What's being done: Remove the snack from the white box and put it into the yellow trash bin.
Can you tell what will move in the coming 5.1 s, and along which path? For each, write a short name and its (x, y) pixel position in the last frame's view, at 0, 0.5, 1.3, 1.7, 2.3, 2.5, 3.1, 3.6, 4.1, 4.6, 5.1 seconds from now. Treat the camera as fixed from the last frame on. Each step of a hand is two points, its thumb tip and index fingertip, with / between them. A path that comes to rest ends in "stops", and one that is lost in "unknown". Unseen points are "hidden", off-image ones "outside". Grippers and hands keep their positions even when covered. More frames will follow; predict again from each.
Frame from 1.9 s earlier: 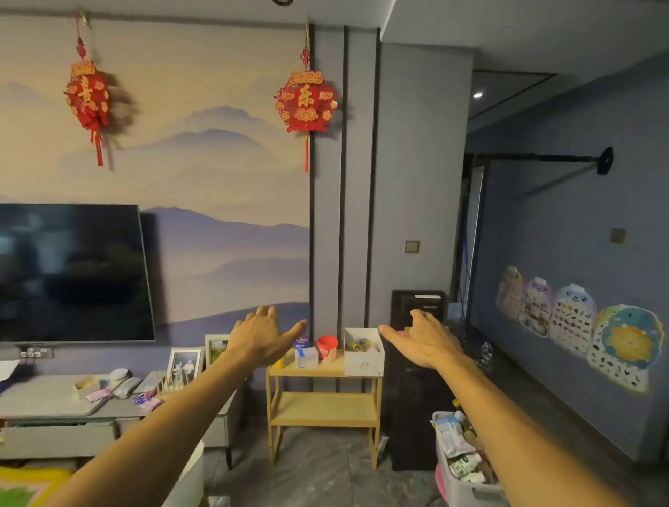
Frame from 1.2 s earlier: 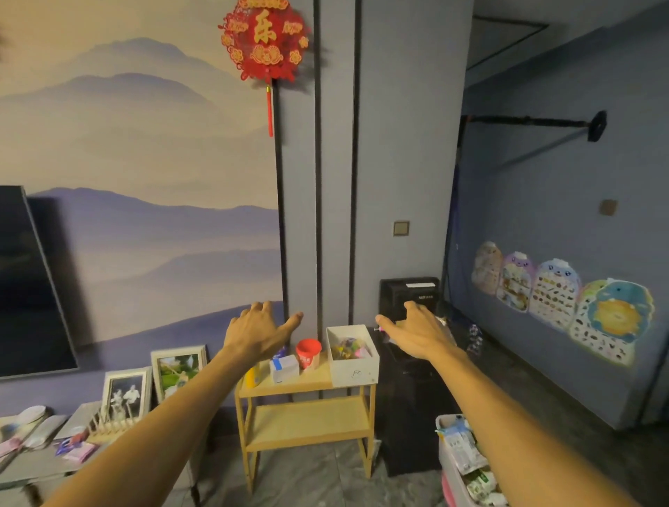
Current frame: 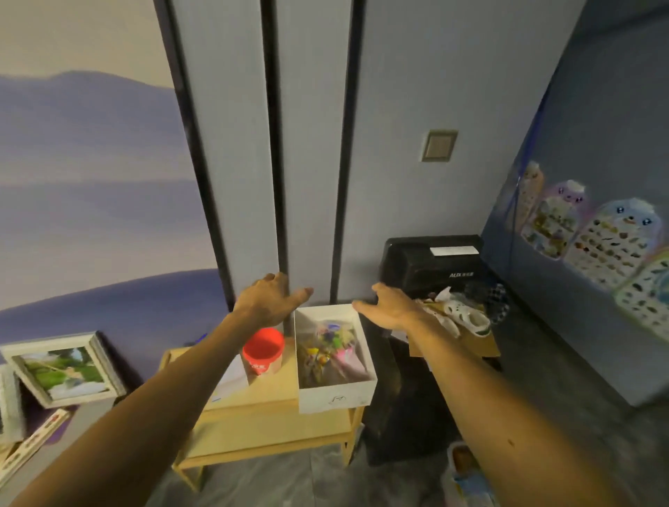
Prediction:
yellow snack packets: (316, 358) (316, 358) (313, 352) (321, 350) (303, 283) (289, 262) (116, 297) outside outside outside outside
clear bag of colorful snacks: (336, 338) (336, 338) (325, 337) (329, 329) (329, 259) (320, 236) (161, 245) outside outside outside outside
left hand: (314, 287)/(286, 282) (327, 302)/(304, 305) (325, 356)/(308, 342) (317, 350)/(315, 340) (297, 284)/(296, 273) (281, 261)/(276, 248) (98, 299)/(81, 282) outside outside outside outside
right hand: (352, 301)/(373, 287) (333, 303)/(347, 298) (322, 352)/(330, 325) (329, 335)/(333, 322) (329, 266)/(334, 254) (318, 243)/(324, 231) (160, 257)/(168, 237) outside outside outside outside

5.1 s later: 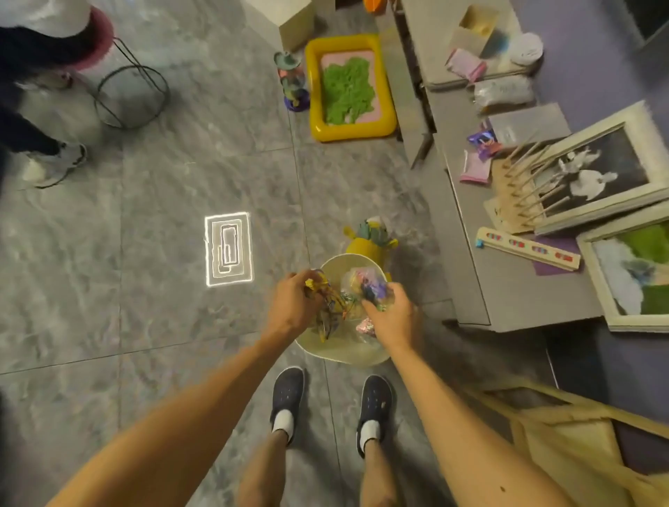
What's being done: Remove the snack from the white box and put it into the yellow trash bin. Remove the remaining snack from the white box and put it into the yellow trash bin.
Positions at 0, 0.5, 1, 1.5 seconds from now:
clear bag of colorful snacks: (366, 292) (356, 301) (354, 321) hidden
left hand: (319, 298)/(323, 281) (337, 311)/(332, 288) (331, 240)/(287, 207) unknown
right hand: (359, 305)/(376, 290) (351, 313)/(365, 300) (366, 245)/(414, 220) unknown

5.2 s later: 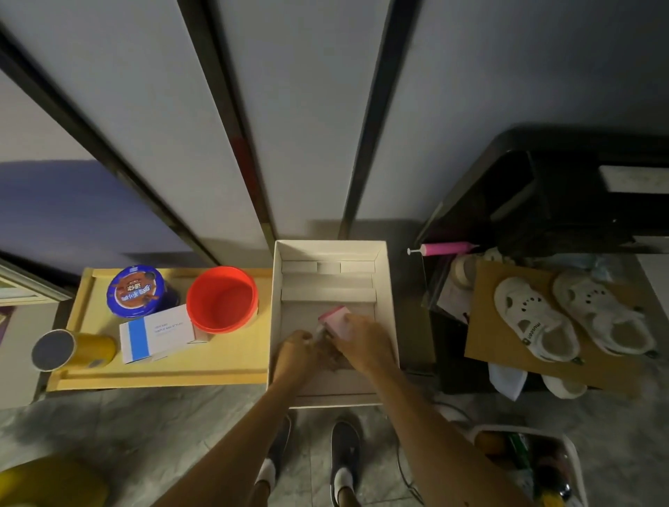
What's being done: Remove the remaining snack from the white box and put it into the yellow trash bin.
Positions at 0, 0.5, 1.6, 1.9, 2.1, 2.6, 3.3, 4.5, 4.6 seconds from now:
clear packet of brown snack: (326, 350) (307, 307) hidden hidden hidden outside outside hidden hidden
pink snack packet: (337, 322) (344, 272) hidden hidden hidden outside outside hidden hidden
left hand: (315, 348)/(309, 335) (297, 313)/(290, 291) unknown
right hand: (329, 334)/(343, 321) (332, 284)/(348, 262) outside unknown

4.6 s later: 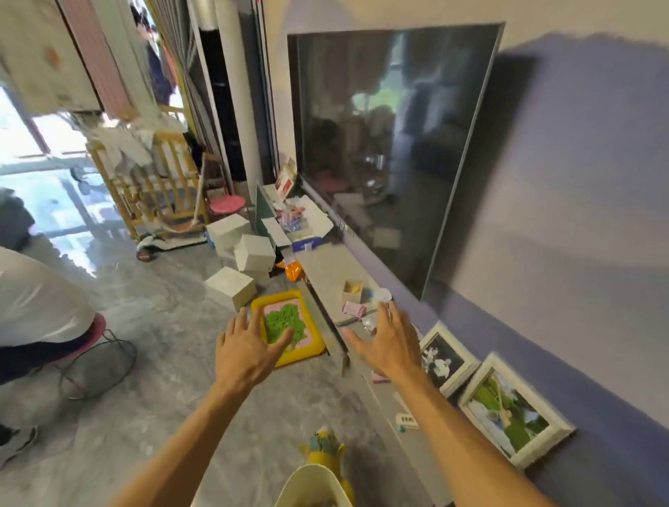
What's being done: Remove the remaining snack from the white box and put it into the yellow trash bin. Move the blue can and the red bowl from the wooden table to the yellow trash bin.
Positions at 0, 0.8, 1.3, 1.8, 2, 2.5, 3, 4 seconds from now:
left hand: (294, 322)/(260, 302) (396, 310)/(363, 267) outside outside outside outside outside outside
right hand: (344, 321)/(384, 298) (469, 350)/(557, 335) outside unknown

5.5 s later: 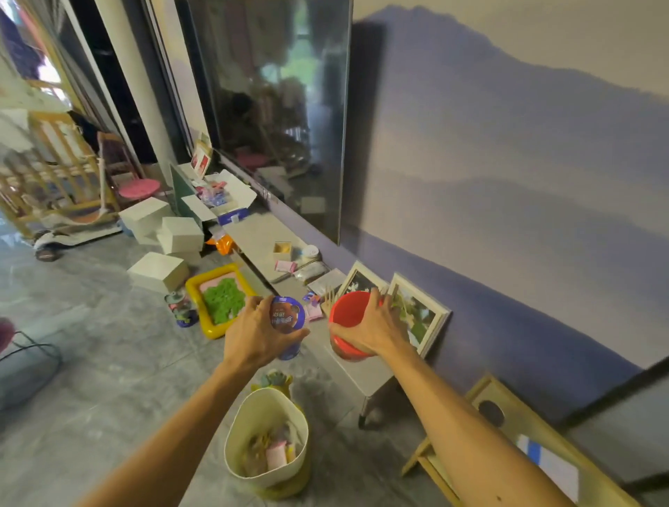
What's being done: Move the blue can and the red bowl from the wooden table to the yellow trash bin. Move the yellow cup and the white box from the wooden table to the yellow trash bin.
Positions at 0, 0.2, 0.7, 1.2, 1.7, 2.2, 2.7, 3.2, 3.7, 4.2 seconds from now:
blue can: (284, 319) (246, 326) (229, 387) (254, 442) (268, 419) stops
red bowl: (354, 324) (309, 328) (272, 384) (285, 438) (281, 435) (288, 437) stops
left hand: (315, 328)/(274, 296) (269, 331)/(235, 304) (244, 386)/(218, 368) (268, 440)/(246, 423) (261, 412)/(241, 396) (228, 299)/(200, 293) (209, 223)/(182, 226) (335, 260)/(310, 244) (511, 382)/(467, 338) (556, 432)/(500, 385)
right hand: (325, 327)/(374, 285) (279, 331)/(326, 291) (238, 385)/(278, 351) (263, 440)/(287, 403) (260, 417)/(284, 385) (269, 299)/(304, 274) (282, 228)/(332, 206) (401, 292)/(471, 284) (578, 423)/outside (583, 466)/(667, 496)

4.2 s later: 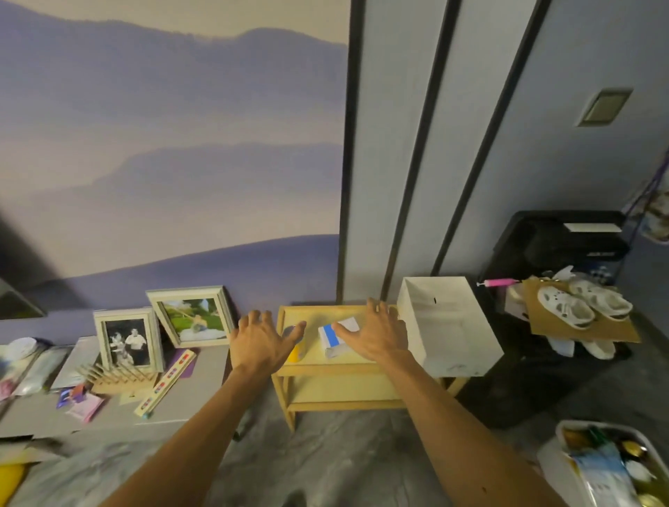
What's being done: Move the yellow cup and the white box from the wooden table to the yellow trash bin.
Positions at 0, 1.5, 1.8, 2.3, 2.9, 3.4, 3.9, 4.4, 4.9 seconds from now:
yellow cup: (292, 346) (293, 335) (288, 327) (261, 250) (161, 284) outside outside outside outside
small white box with blue stripe: (339, 335) (334, 341) (333, 329) (310, 240) (231, 249) (39, 417) outside outside outside
left hand: (305, 318)/(267, 316) (305, 336)/(291, 322) (301, 332)/(284, 313) (276, 256)/(256, 238) (186, 284)/(143, 267) outside outside outside outside
right hand: (331, 322)/(372, 297) (327, 358)/(334, 327) (326, 343)/(335, 319) (298, 254)/(320, 235) (219, 273)/(239, 245) (30, 462)/(63, 389) outside outside outside

